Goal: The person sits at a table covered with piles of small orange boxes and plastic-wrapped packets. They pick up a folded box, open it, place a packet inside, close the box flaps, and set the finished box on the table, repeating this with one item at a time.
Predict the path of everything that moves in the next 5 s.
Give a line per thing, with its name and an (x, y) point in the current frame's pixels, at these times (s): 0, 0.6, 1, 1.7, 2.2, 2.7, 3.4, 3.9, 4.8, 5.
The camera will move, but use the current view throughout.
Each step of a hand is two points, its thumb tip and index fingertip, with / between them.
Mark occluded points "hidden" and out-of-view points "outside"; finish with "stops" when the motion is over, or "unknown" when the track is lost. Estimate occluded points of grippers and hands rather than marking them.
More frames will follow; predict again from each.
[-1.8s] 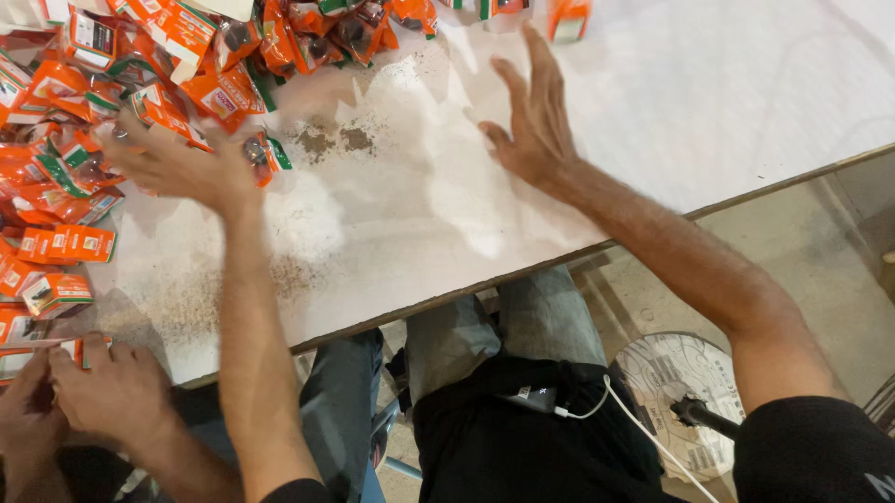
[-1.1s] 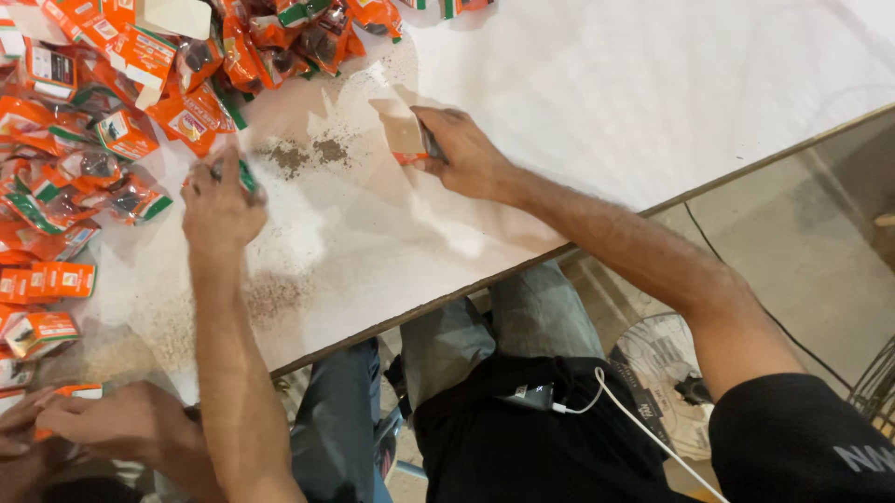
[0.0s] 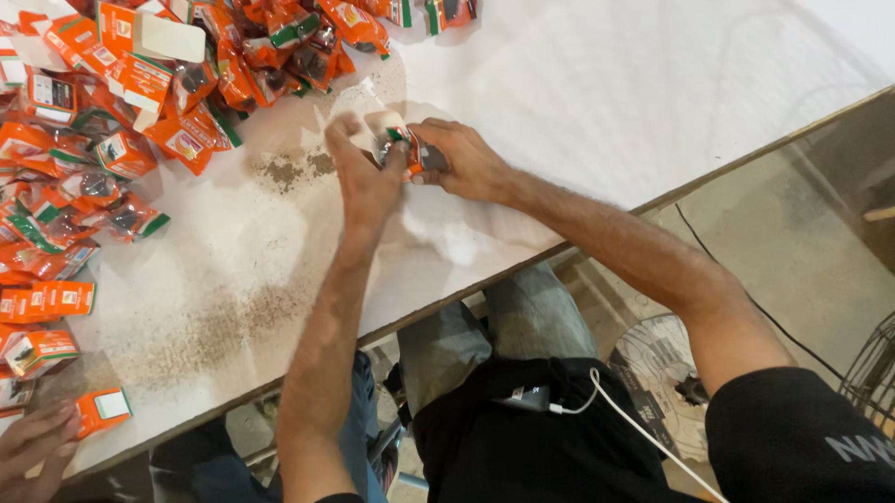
small orange box: (131, 31) (131, 31) (131, 31) (131, 31) (68, 111) (396, 129) (420, 142) (423, 150) (412, 161) (411, 161)
orange and green plastic packet: hidden hidden hidden hidden hidden hidden (339, 115) (410, 147) (409, 157) hidden
left hand: (397, 147)/(368, 123) (380, 148)/(385, 148) (396, 158)/(399, 132) (401, 181)/(405, 166) (83, 125)/outside (391, 135)/(364, 101) (360, 145)/(340, 109) (417, 166)/(405, 144) (387, 145)/(390, 148) (398, 140)/(397, 133)
right hand: (413, 185)/(402, 138) (427, 179)/(398, 140) (416, 179)/(418, 141) (407, 187)/(403, 134) (425, 144)/(428, 72) (411, 182)/(402, 101) (419, 176)/(416, 129) (418, 186)/(413, 131) (430, 178)/(406, 144) (427, 178)/(413, 145)

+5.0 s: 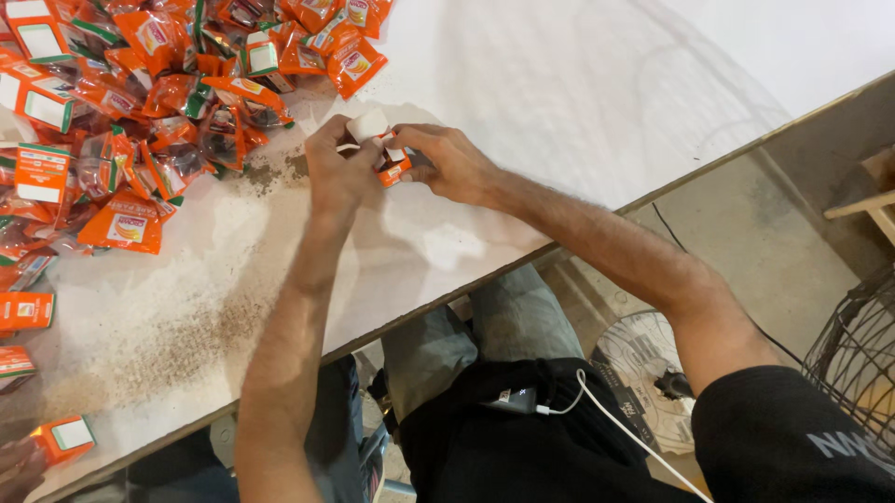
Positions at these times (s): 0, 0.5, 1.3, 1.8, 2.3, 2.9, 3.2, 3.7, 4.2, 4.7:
small orange box: hidden hidden (4, 141) (402, 125) (411, 137) (416, 150) (411, 146) (395, 150) (403, 149) (402, 146)
orange and green plastic packet: hidden hidden hidden hidden (355, 79) (393, 136) (387, 141) (389, 141) hidden hidden
left hand: (376, 140)/(375, 133) (389, 165)/(384, 150) (90, 146)/outside (367, 102)/(378, 58) (365, 100)/(357, 74) (403, 159)/(394, 133) (388, 138)/(352, 104) (360, 128)/(364, 124) (395, 154)/(397, 126) (408, 167)/(399, 158)
right hand: (406, 179)/(391, 145) (399, 176)/(406, 134) (411, 142)/(410, 68) (411, 126)/(396, 102) (410, 161)/(405, 119) (401, 173)/(397, 134) (400, 176)/(400, 135) (403, 170)/(396, 137) (405, 168)/(414, 121) (405, 172)/(403, 110)

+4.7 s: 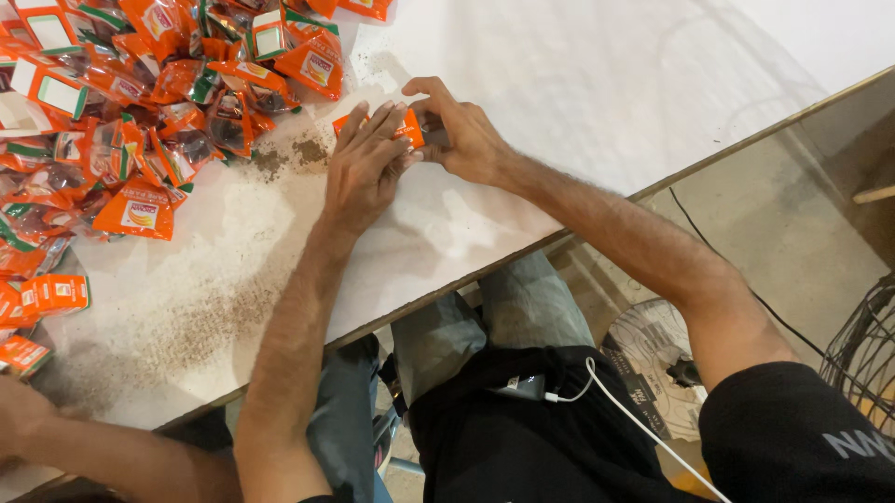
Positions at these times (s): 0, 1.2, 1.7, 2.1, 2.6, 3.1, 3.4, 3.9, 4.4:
small orange box: hidden (38, 55) (414, 102) (410, 132) (413, 136) (400, 136) (400, 137) (406, 135) (410, 135)
orange and green plastic packet: hidden hidden hidden (335, 102) (399, 136) (390, 126) (397, 132) hidden hidden
bunch of closed orange boxes: hidden (270, 193) (270, 193) (270, 193) (270, 193) (270, 193) (270, 193) (270, 193) (288, 197)
left hand: (413, 151)/(405, 142) (83, 43)/(47, 25) (341, 42)/outside (357, 113)/(332, 87) (393, 136)/(391, 119) (396, 118)/(382, 114) (375, 128)/(383, 126) (401, 154)/(397, 130) (419, 159)/(410, 151)
right hand: (411, 156)/(408, 92) (402, 133)/(396, 64) (418, 132)/(427, 78) (417, 154)/(408, 105) (414, 163)/(406, 110) (418, 156)/(398, 112) (420, 160)/(400, 128) (410, 158)/(419, 112) (426, 157)/(393, 108)

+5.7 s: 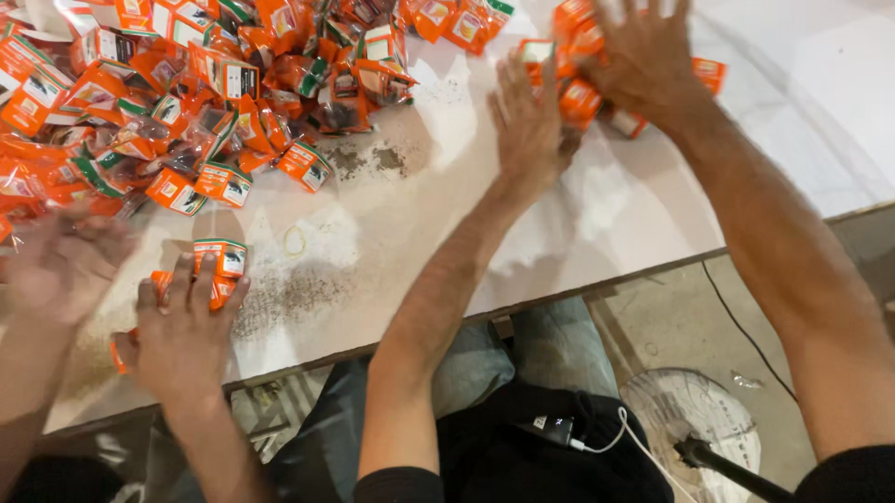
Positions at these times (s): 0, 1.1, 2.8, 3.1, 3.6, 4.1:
bunch of closed orange boxes: (608, 67) (738, 64) stops
bunch of closed orange boxes: (203, 277) (393, 157) hidden hidden hidden hidden
small orange box: hidden hidden (754, 153) (588, 172) (510, 187) (502, 183)
orange and green plastic packet: hidden hidden (582, 20) (533, 112) (488, 168) (483, 175)
left hand: (585, 142)/(547, 63) (456, 190)/(446, 139) (626, 50)/(629, 16) (537, 128)/(542, 96) (482, 191)/(489, 171) (485, 173)/(470, 162)
right hand: (561, 74)/(569, 15) (460, 110)/(444, 62) (733, 186)/(793, 143) (588, 206)/(610, 152) (491, 213)/(490, 167) (488, 212)/(488, 163)

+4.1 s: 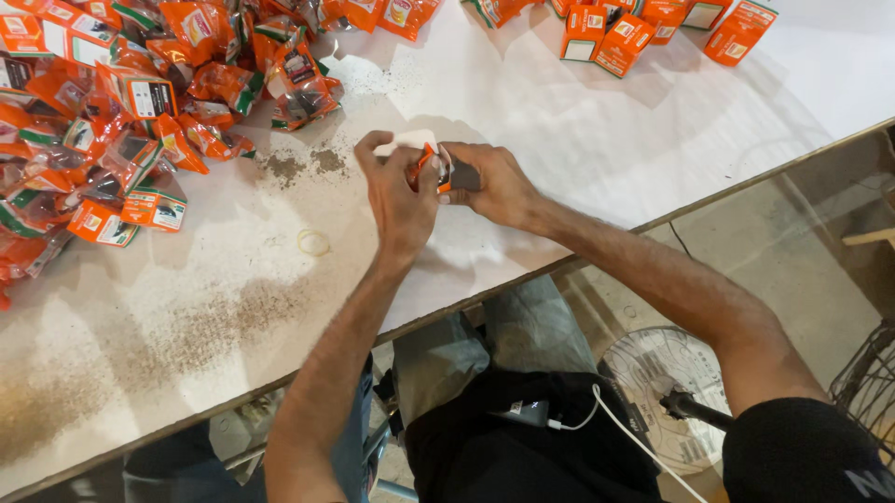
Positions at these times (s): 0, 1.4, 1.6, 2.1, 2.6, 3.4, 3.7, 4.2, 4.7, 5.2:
small orange box: (449, 170) (435, 176) (429, 173) hidden hidden hidden hidden hidden hidden hidden
small orange box: hidden hidden hidden (248, 69) (419, 153) (421, 163) (420, 164) (435, 172) (428, 169) (425, 162)
orange and green plastic packet: (301, 92) (301, 92) (301, 92) (301, 92) (317, 98) (342, 137) (287, 134) (422, 182) (420, 163) (415, 148)
orange and green plastic packet: hidden hidden hidden hidden hidden (342, 99) (360, 100) stops
left hand: (430, 162)/(414, 152) (438, 200)/(433, 180) (418, 201)/(413, 172) (263, 94)/(226, 61) (338, 125)/(320, 87) (346, 128)/(311, 94) (306, 142)/(287, 123) (422, 191)/(407, 163) (405, 140)/(399, 128) (426, 150)/(412, 139)
right hand: (439, 202)/(432, 151) (446, 198)/(437, 165) (455, 181)/(444, 154) (426, 164)/(422, 117) (422, 178)/(417, 129) (421, 192)/(416, 140) (422, 193)/(416, 144) (429, 195)/(415, 157) (427, 201)/(413, 146) (433, 189)/(426, 137)

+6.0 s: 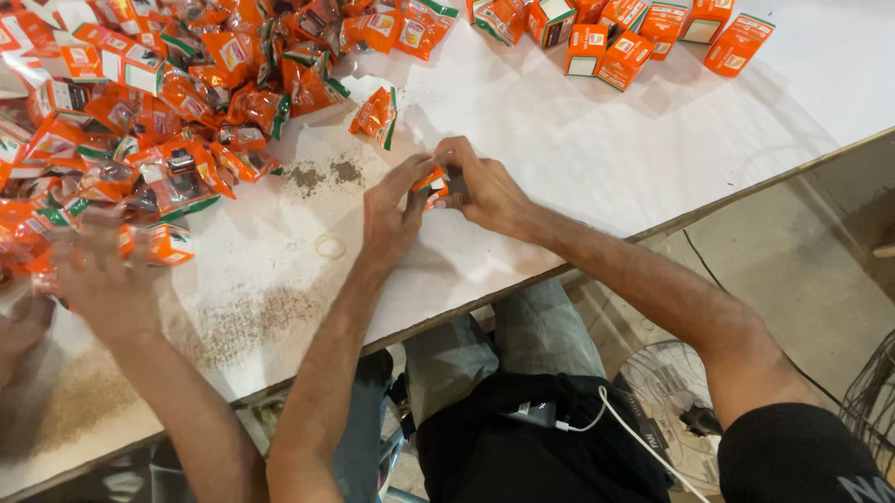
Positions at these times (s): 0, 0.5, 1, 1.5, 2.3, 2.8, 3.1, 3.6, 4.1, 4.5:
small orange box: (435, 184) (438, 178) (531, 59) hidden hidden hidden hidden hidden hidden hidden
orange and green plastic packet: (376, 116) (376, 116) (378, 113) (427, 141) (438, 151) (441, 161) (438, 164) (430, 165) hidden hidden
small orange box: hidden hidden hidden hidden (470, 122) (457, 164) (450, 169) (438, 174) (427, 174) (434, 180)
left hand: (428, 186)/(428, 162) (430, 200)/(428, 186) (375, 152)/(381, 93) (293, 118)/(237, 79) (442, 158)/(437, 134) (441, 179)/(429, 145) (429, 165)/(422, 146) (424, 163)/(419, 149) (415, 160)/(415, 164) (422, 169)/(418, 154)
right hand: (434, 204)/(441, 153) (432, 205)/(438, 148) (470, 156)/(473, 84) (438, 173)/(423, 124) (463, 151)/(478, 106) (441, 193)/(433, 144) (437, 198)/(432, 151) (432, 200)/(430, 149) (444, 194)/(424, 157) (437, 196)/(437, 163)

